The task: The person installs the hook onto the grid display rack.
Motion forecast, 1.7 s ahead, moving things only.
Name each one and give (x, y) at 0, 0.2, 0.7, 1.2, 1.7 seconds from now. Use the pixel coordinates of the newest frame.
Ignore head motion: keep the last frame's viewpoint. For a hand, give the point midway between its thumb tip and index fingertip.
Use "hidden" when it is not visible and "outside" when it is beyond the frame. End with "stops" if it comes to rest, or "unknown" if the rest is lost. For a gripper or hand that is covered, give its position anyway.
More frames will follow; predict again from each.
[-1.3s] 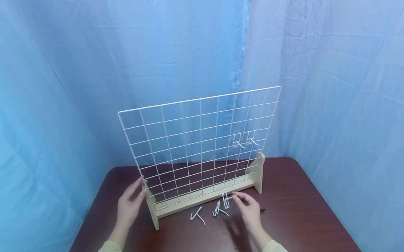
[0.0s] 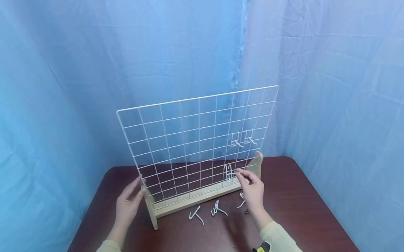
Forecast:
white metal hook: (229, 172) (230, 169) (228, 158) (225, 150) (225, 144)
right hand: (240, 171) (241, 167) (239, 158) (237, 149) (237, 144)

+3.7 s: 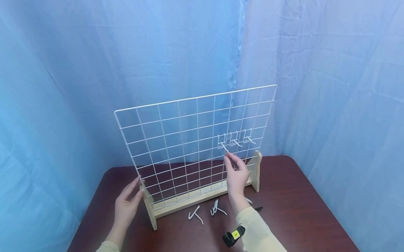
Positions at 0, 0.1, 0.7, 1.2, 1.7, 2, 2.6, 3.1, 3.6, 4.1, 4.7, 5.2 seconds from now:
right hand: (229, 155) (229, 158) (230, 174) (229, 185) (228, 194) (226, 199) (224, 204) (224, 207) stops

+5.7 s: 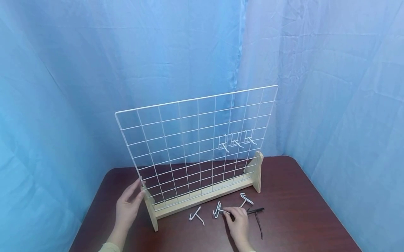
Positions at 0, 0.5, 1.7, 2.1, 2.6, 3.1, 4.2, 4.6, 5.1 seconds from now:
white metal hook: (218, 210) (218, 211) (218, 189) (216, 179) (213, 168) (212, 162) (210, 147) stops
right hand: (227, 209) (226, 209) (226, 190) (226, 181) (223, 171) (223, 166) (219, 152) (217, 149) (214, 150)

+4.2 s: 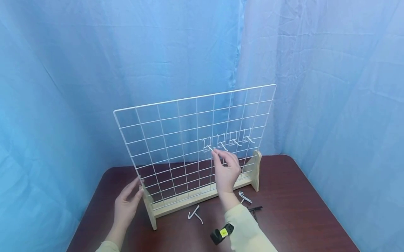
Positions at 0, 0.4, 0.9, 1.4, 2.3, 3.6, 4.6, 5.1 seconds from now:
right hand: (217, 151) (215, 148) (213, 149) (212, 151) (213, 171) (209, 199) (203, 212) (201, 214)

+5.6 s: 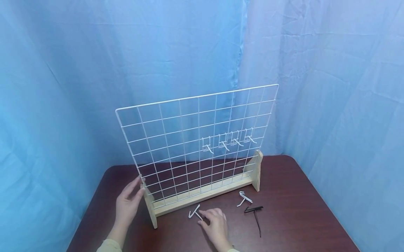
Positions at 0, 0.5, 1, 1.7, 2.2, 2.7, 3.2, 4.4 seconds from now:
white metal hook: (196, 212) (196, 212) (196, 212) (197, 212) (199, 212) (202, 198) (201, 181) (198, 157)
right hand: (202, 214) (204, 213) (205, 213) (206, 210) (207, 207) (210, 194) (212, 182) (206, 161)

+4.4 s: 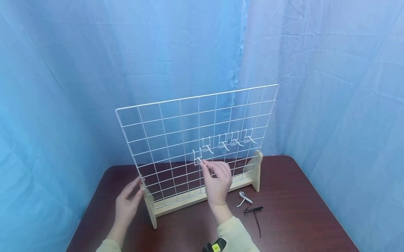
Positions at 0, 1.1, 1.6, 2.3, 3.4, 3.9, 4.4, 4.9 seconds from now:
white metal hook: (198, 157) (193, 147) stops
right hand: (206, 161) (199, 150) (198, 151) (199, 158) (216, 181) (224, 188) (235, 193) (248, 198)

